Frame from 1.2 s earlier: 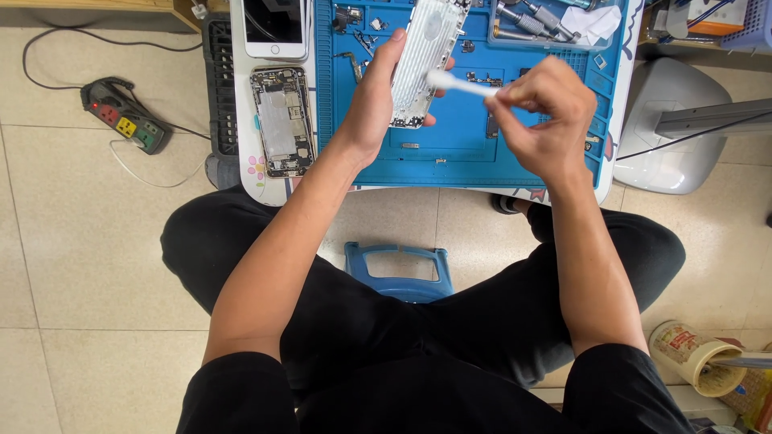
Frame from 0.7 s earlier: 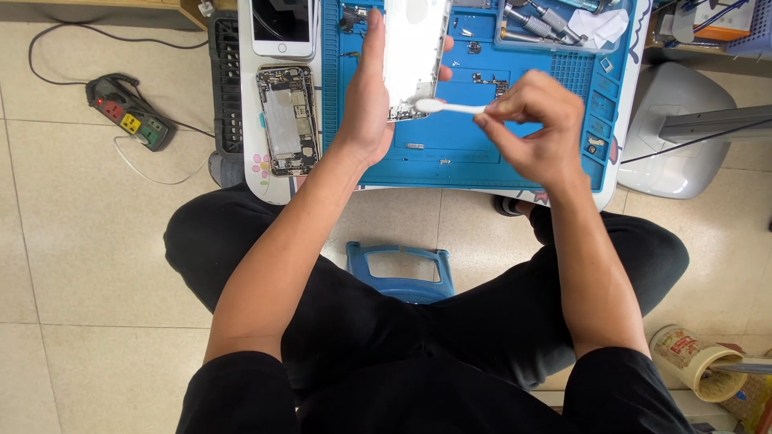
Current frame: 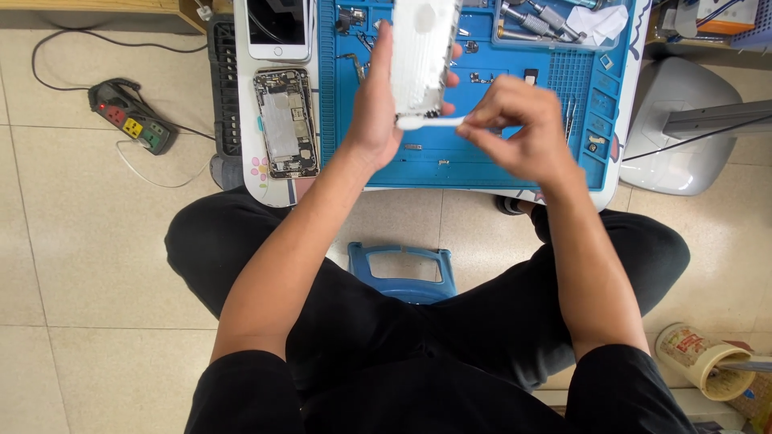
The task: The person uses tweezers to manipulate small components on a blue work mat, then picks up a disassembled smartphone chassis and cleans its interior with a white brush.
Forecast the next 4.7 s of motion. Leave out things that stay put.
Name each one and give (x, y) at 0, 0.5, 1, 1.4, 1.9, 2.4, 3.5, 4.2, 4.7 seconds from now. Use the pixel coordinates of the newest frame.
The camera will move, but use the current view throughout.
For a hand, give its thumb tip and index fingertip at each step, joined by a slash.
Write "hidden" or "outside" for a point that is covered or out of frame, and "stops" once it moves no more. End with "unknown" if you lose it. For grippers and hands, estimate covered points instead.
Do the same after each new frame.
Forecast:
silver phone back housing: (422, 53) (414, 48) (415, 49) (415, 53) (420, 53) (427, 54) (444, 69) (447, 77) (446, 78)
white toothbrush: (456, 122) (479, 101) (455, 118) (473, 101) (481, 99) (486, 81) (529, 44) (508, 63) (509, 56)
left hand: (384, 28)/(445, 27) (377, 24)/(440, 17) (375, 23)/(441, 20) (375, 25)/(438, 20) (385, 29)/(443, 24) (402, 35)/(451, 36) (420, 48)/(468, 55) (423, 52)/(474, 58) (421, 51)/(473, 60)
right hand: (457, 125)/(472, 129) (477, 106)/(493, 113) (459, 118)/(473, 122) (474, 102)/(490, 107) (484, 96)/(503, 99) (492, 81)/(508, 91) (531, 54)/(544, 65) (518, 62)/(533, 75) (523, 57)/(537, 69)

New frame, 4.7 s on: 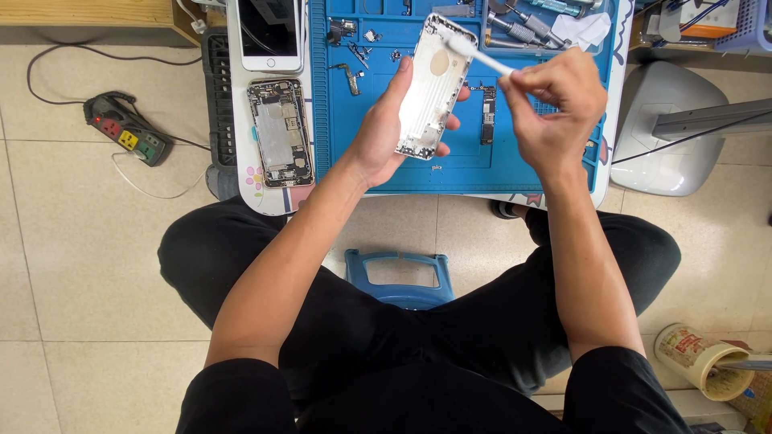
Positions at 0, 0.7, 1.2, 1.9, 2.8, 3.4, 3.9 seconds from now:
silver phone back housing: (435, 87) (447, 105) (447, 104) (444, 105) (454, 106) (435, 120) (437, 126)
white toothbrush: (496, 65) (502, 63) (501, 64) (482, 81) (507, 73) (474, 85) (471, 95)
left hand: (410, 62)/(461, 69) (426, 78)/(471, 85) (428, 77)/(472, 86) (425, 79)/(472, 90) (429, 81)/(481, 91) (434, 91)/(433, 85) (437, 83)/(450, 79)
right hand: (510, 66)/(522, 77) (504, 68)/(517, 83) (502, 70)/(515, 84) (494, 78)/(506, 89) (514, 73)/(515, 87) (485, 88)/(476, 77) (484, 87)/(476, 83)

